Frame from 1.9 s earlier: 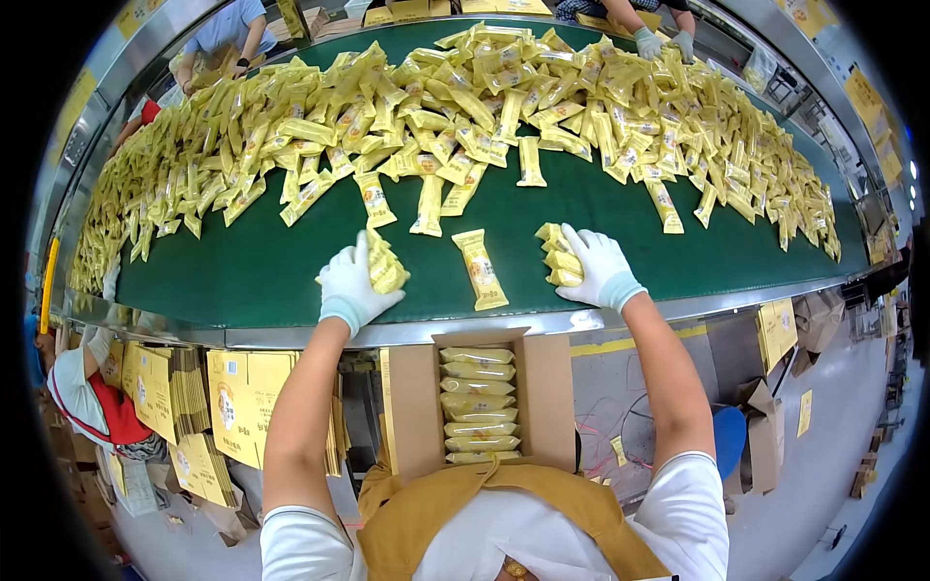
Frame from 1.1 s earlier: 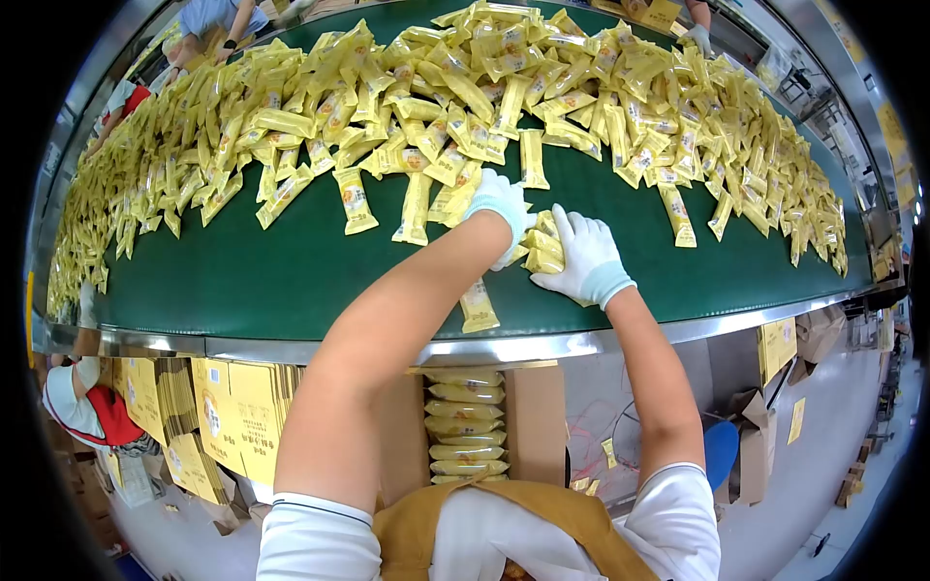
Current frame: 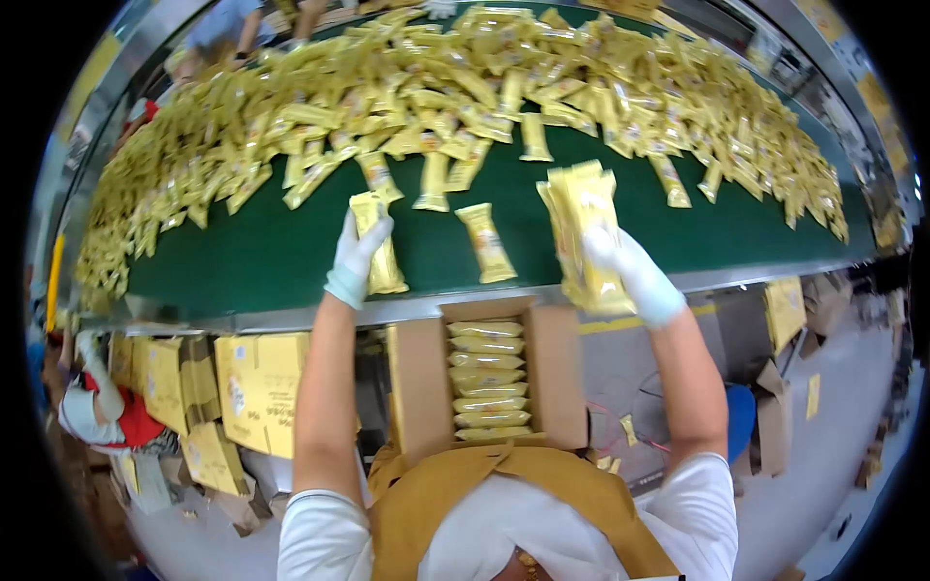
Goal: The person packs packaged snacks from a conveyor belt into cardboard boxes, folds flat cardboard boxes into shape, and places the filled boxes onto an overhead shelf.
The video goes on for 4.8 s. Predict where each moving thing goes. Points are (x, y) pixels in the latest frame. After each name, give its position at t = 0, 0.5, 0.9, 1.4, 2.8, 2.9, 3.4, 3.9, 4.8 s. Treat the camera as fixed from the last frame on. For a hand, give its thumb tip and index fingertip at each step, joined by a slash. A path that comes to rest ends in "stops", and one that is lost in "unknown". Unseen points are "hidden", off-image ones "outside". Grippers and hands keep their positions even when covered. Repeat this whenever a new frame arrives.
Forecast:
bunch of yellow snack packs: (378, 244) (417, 309) (494, 352) (486, 345) stops
bunch of yellow snack packs: (586, 235) (474, 423) (476, 433) (492, 405) (492, 405) (492, 405) (492, 405) hidden hidden
bunch of yellow snack packs: hidden hidden hidden hidden (411, 235) (417, 235) (442, 252) (434, 268) (495, 379)
bunch of yellow snack packs: hidden hidden hidden hidden (523, 222) (525, 226) (523, 239) (470, 417) (512, 432)
left hand: (383, 219)/(377, 201) (358, 270)/(432, 254) (497, 367)/(511, 314) (449, 313)/(466, 302) (416, 238)/(397, 217) (423, 258)/(399, 234) (436, 281)/(432, 227) (453, 315)/(408, 224) (507, 430)/(517, 379)
right hand: (585, 240)/(565, 219) (486, 422)/(459, 388) (504, 442)/(485, 403) (517, 277)/(526, 272) (529, 243)/(535, 214) (526, 243)/(536, 211) (542, 262)/(537, 221) (491, 430)/(469, 410) (524, 449)/(523, 444)

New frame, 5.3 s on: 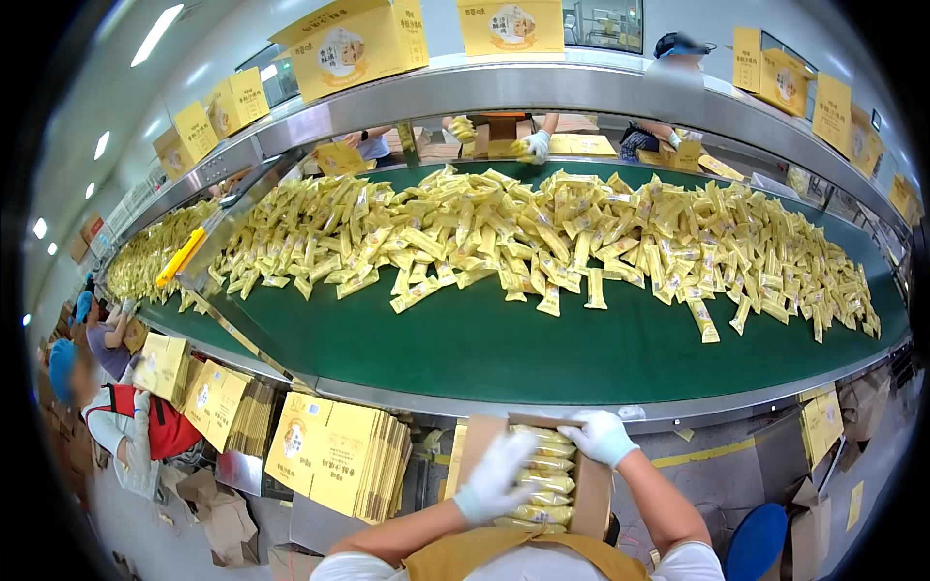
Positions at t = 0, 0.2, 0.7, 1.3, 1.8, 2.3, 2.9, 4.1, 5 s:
yellow cardboard box: (535, 476) (536, 475) (578, 363) hidden hidden hidden hidden hidden hidden
yellow cardboard box: hidden hidden (530, 485) (530, 485) (530, 485) (530, 485) (530, 485) (589, 469) (536, 476)
heap of yellow snack packs: hidden hidden hidden (545, 243) (545, 266) (546, 280) (536, 309) (529, 316) (529, 316)
left hand: (534, 485)/(533, 441) (443, 437)/(445, 419) (547, 406)/(537, 379) (509, 38)/(484, 33) (497, 245)/(478, 237) (533, 261)/(525, 240) (495, 311)/(492, 311) (496, 522)/(535, 511) (518, 492)/(514, 481)
right hand: (560, 429)/(568, 428) (592, 434)/(589, 422) (655, 360)/(658, 377) (623, 52)/(642, 28) (604, 251)/(611, 245) (566, 256)/(580, 255) (584, 318)/(598, 303) (681, 432)/(688, 412) (540, 514)/(551, 472)

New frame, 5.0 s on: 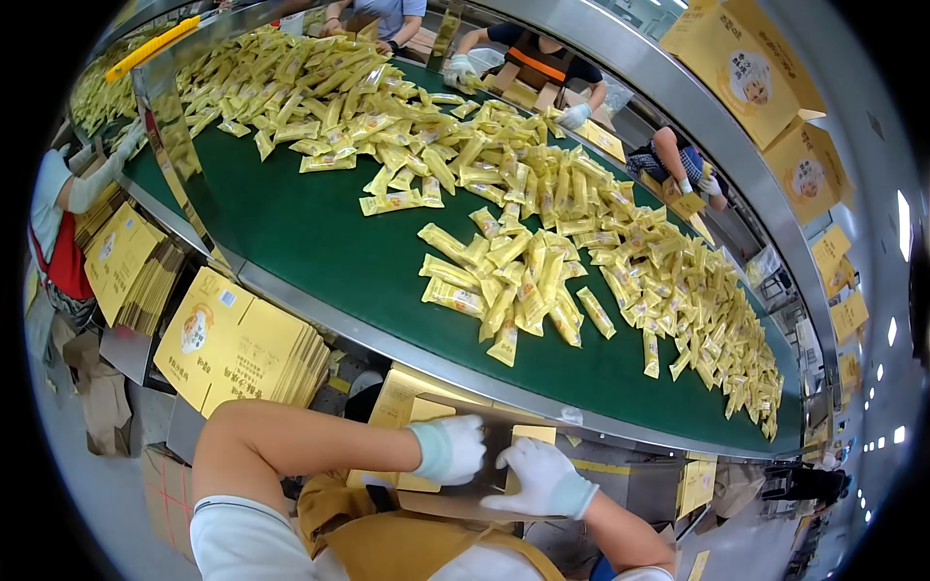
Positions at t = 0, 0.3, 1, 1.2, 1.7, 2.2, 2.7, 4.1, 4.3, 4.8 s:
yellow cardboard box: (480, 458) (503, 460) (517, 438) (509, 462) (494, 461) (480, 452) (467, 445) stops
bunch of yellow snack packs: hidden hidden hidden hidden hidden hidden hidden (538, 334) (564, 327) (575, 329)
left hand: (467, 476)/(462, 461) (502, 448)/(510, 423) (501, 436)/(507, 363) (448, 444)/(475, 438) (430, 439)/(433, 437) (438, 423)/(428, 417) (504, 346)/(507, 294) (473, 329)/(466, 309) (462, 317)/(457, 294) (447, 296)/(459, 266)
right hand: (490, 506)/(506, 461) (532, 500)/(569, 445) (575, 462)/(572, 444) (569, 472)/(596, 443) (546, 489)/(586, 450) (535, 469)/(558, 441) (549, 334)/(574, 306) (539, 352)/(550, 342) (562, 346)/(577, 337) (581, 344)/(593, 334)

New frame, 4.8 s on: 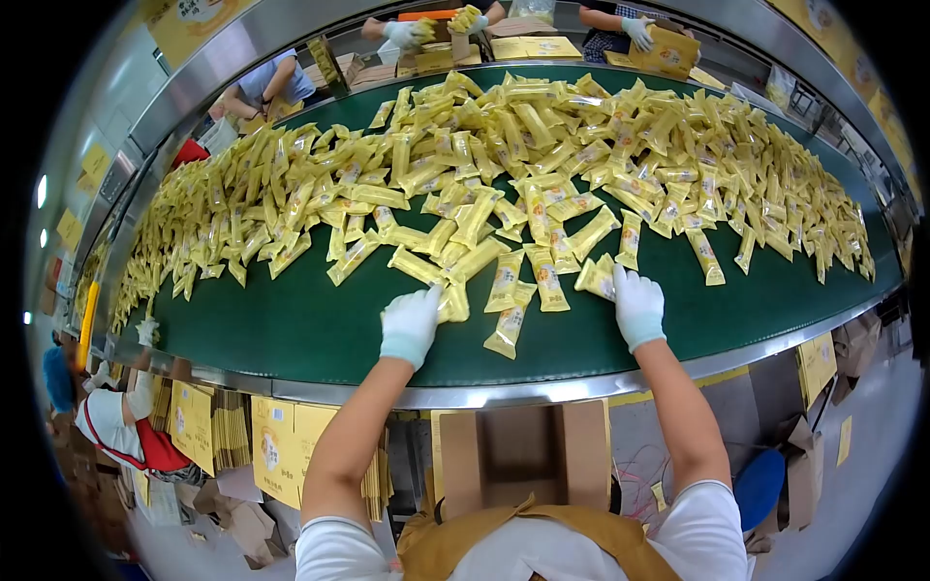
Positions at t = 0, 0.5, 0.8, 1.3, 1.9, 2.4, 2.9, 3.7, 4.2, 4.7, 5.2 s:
bunch of yellow snack packs: (449, 301) (448, 332) (439, 295) (491, 288) (444, 324) (439, 411) (526, 449) (533, 432) (519, 433) stops
bunch of yellow snack packs: (599, 279) (597, 294) (522, 278) (575, 312) (573, 319) (515, 485) (513, 491) (511, 499) (522, 482) stops
bunch of yellow snack packs: hidden hidden hidden hidden hidden hidden hidden hidden hidden (462, 293) (428, 281)
bunch of yellow snack packs: hidden hidden hidden hidden hidden hidden hidden hidden hidden (555, 284) (561, 308)
left hand: (441, 322)/(436, 287) (451, 370)/(432, 301) (449, 290)/(453, 279) (523, 292)/(489, 263) (458, 358)/(421, 289) (482, 475)/(467, 356) (531, 460)/(544, 415) (514, 466)/(535, 426) (481, 248)/(452, 214) (463, 316)/(464, 280) (431, 292)/(419, 276)
right hand: (613, 293)/(622, 275) (579, 320)/(615, 289) (494, 291)/(537, 266) (580, 354)/(587, 302) (575, 356)/(589, 282) (541, 499)/(507, 449) (508, 499)/(503, 475) (525, 518)/(525, 488) (529, 230)/(549, 193) (571, 315)/(564, 274) (573, 328)/(564, 302)

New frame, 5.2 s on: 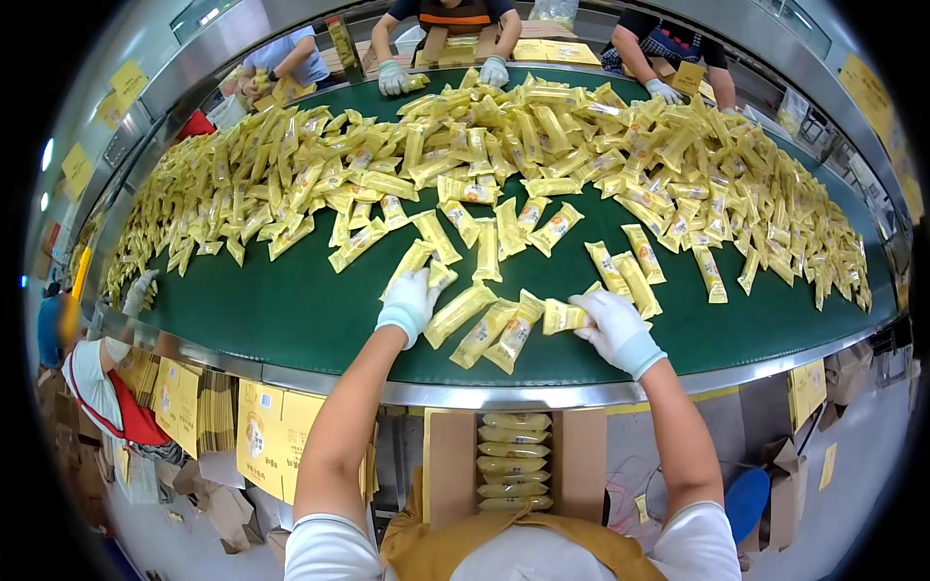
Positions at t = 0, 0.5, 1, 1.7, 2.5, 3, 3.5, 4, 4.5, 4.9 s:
bunch of yellow snack packs: (433, 276) (467, 305) (495, 310) (478, 317) (445, 287) (440, 300) (469, 426) (534, 453) (517, 435) (517, 435)
bunch of yellow snack packs: (568, 314) (519, 345) (597, 299) (599, 323) (589, 321) (605, 318) (512, 476) (498, 508) (513, 490) (513, 490)
left hand: (436, 287)/(424, 269) (466, 314)/(446, 289) (497, 337)/(473, 311) (485, 352)/(452, 289) (456, 326)/(424, 280) (451, 328)/(412, 261) (446, 459)/(499, 386) (536, 472)/(540, 416) (503, 447)/(512, 433) (546, 250)/(522, 207)
right hand: (578, 335)/(572, 308) (537, 361)/(539, 345) (601, 325)/(615, 301) (587, 354)/(622, 316) (586, 355)/(598, 306) (587, 345)/(628, 281) (535, 506)/(501, 460) (513, 524)/(495, 492) (582, 445)/(563, 425) (582, 245)/(607, 216)

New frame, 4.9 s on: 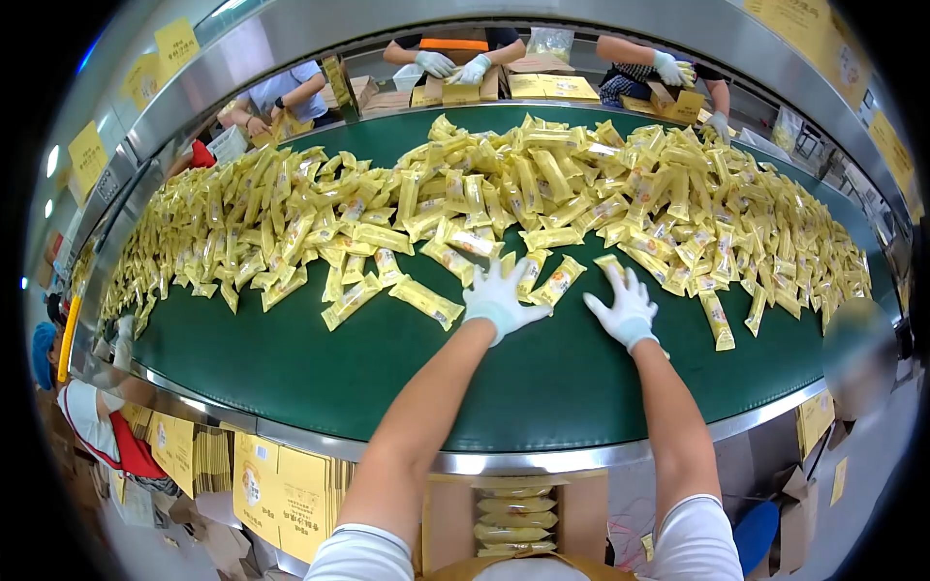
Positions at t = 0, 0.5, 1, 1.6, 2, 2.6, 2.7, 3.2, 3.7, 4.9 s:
yellow cardboard box: (516, 520) (516, 520) (516, 520) (516, 520) (516, 520) (516, 520) (516, 520) (516, 520) (513, 524) outside
bunch of yellow snack packs: (498, 276) (485, 369) (475, 368) (460, 352) (475, 369) (456, 427) (493, 472) (533, 535) (518, 532) hidden
bunch of yellow snack packs: hidden (608, 332) (607, 308) (537, 301) (591, 359) (528, 535) (505, 559) (519, 575) (537, 579) hidden
left hand: (547, 311)/(522, 264) (491, 401)/(508, 359) (466, 379)/(455, 345) (463, 373)/(438, 358) (479, 390)/(458, 361) (460, 479)/(426, 395) (487, 520)/(468, 438) (526, 559)/(541, 526) outside/(543, 531) (302, 37)/(271, 5)
right hand: (585, 302)/(611, 268) (560, 413)/(560, 356) (602, 325)/(617, 309) (530, 326)/(555, 312) (593, 383)/(609, 345) (546, 561)/(540, 532) (526, 572)/(513, 556) outside/(542, 576) (535, 478)/(557, 461) unknown

